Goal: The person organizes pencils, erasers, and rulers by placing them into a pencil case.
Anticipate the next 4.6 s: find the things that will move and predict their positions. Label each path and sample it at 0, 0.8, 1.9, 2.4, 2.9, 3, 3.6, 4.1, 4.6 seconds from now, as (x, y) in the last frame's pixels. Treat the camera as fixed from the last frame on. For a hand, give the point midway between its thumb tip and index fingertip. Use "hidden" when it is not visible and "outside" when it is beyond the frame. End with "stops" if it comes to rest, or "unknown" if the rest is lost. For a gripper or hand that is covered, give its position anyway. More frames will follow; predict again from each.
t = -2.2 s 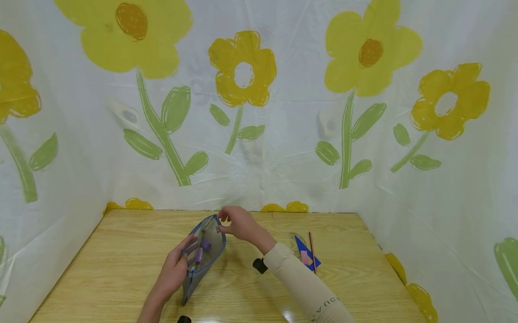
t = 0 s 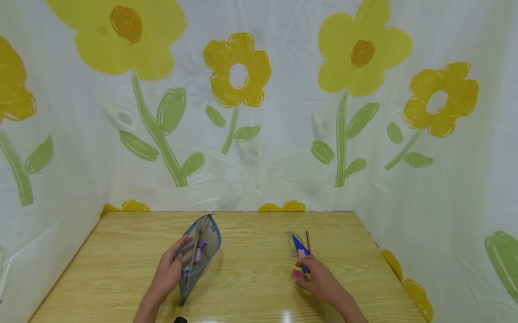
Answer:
bright pink eraser: (298, 275) (297, 275) (291, 266) (284, 264) (276, 264) (273, 264) (256, 261) (237, 250) (223, 244)
right hand: (293, 276) (296, 281) (289, 271) (283, 269) (273, 270) (271, 270) (255, 266) (235, 255) (221, 249)

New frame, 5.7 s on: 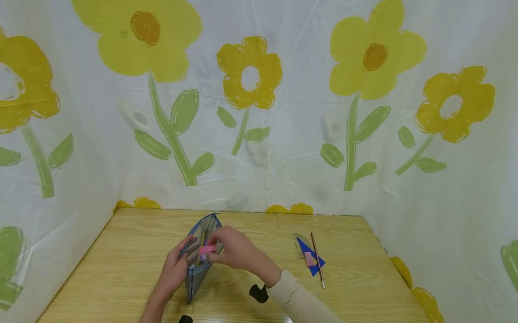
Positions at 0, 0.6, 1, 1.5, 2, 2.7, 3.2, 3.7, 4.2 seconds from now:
right hand: (206, 255) (202, 258) (206, 255) (223, 264) (245, 273) (271, 276) (288, 271) (302, 263) (310, 262)

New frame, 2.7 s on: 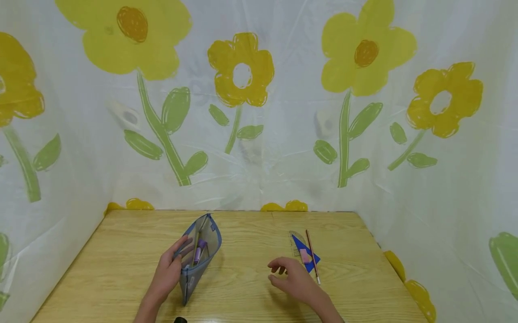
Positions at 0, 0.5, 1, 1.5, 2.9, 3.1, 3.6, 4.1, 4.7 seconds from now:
pale pink eraser: (305, 256) (305, 256) (305, 256) (306, 256) (303, 256) (302, 255) (301, 257) (299, 255) (286, 251)
right hand: (266, 275) (283, 269) (298, 261) (305, 259) (303, 260) (303, 262) (303, 263) (298, 258) (286, 254)

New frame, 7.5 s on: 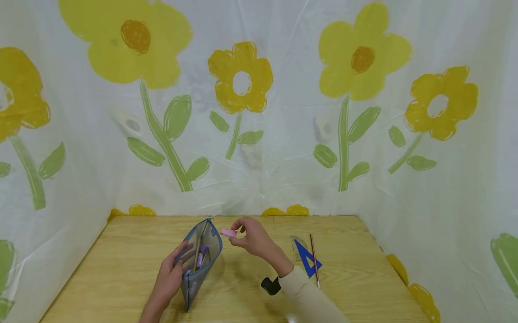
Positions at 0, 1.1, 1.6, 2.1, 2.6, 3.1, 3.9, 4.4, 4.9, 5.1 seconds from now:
pale pink eraser: (229, 233) (216, 229) (212, 231) (208, 242) hidden hidden hidden hidden hidden hidden
right hand: (229, 238) (212, 235) (208, 238) (204, 249) (201, 256) (212, 254) (254, 258) (287, 254) (308, 252) (310, 252)

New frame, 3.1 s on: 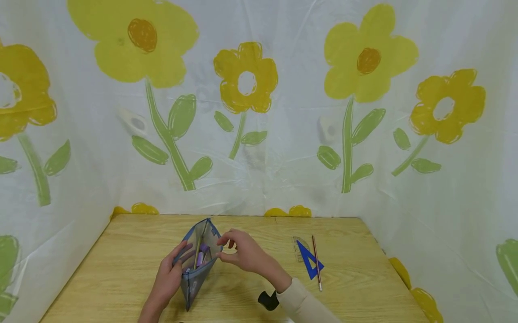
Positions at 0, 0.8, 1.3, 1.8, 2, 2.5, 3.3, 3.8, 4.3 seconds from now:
right hand: (215, 254) (257, 259) (290, 255) (310, 253) (313, 253) (314, 254) (314, 256) (313, 253) (312, 258)

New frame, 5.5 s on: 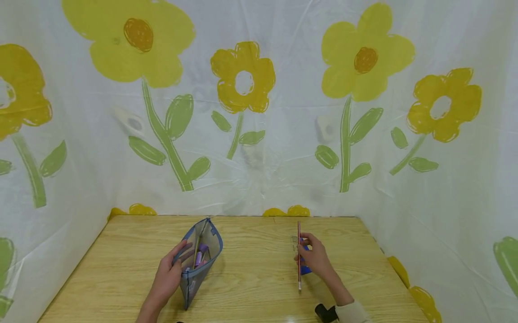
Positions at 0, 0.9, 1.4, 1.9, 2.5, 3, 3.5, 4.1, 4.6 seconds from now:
red striped pencil: (299, 257) (276, 255) (259, 251) (244, 232) (223, 227) (212, 232) (205, 234) (201, 238) (199, 249)
right hand: (297, 242) (274, 241) (257, 237) (244, 221) (224, 216) (210, 224) (201, 227) (197, 232) (199, 233)

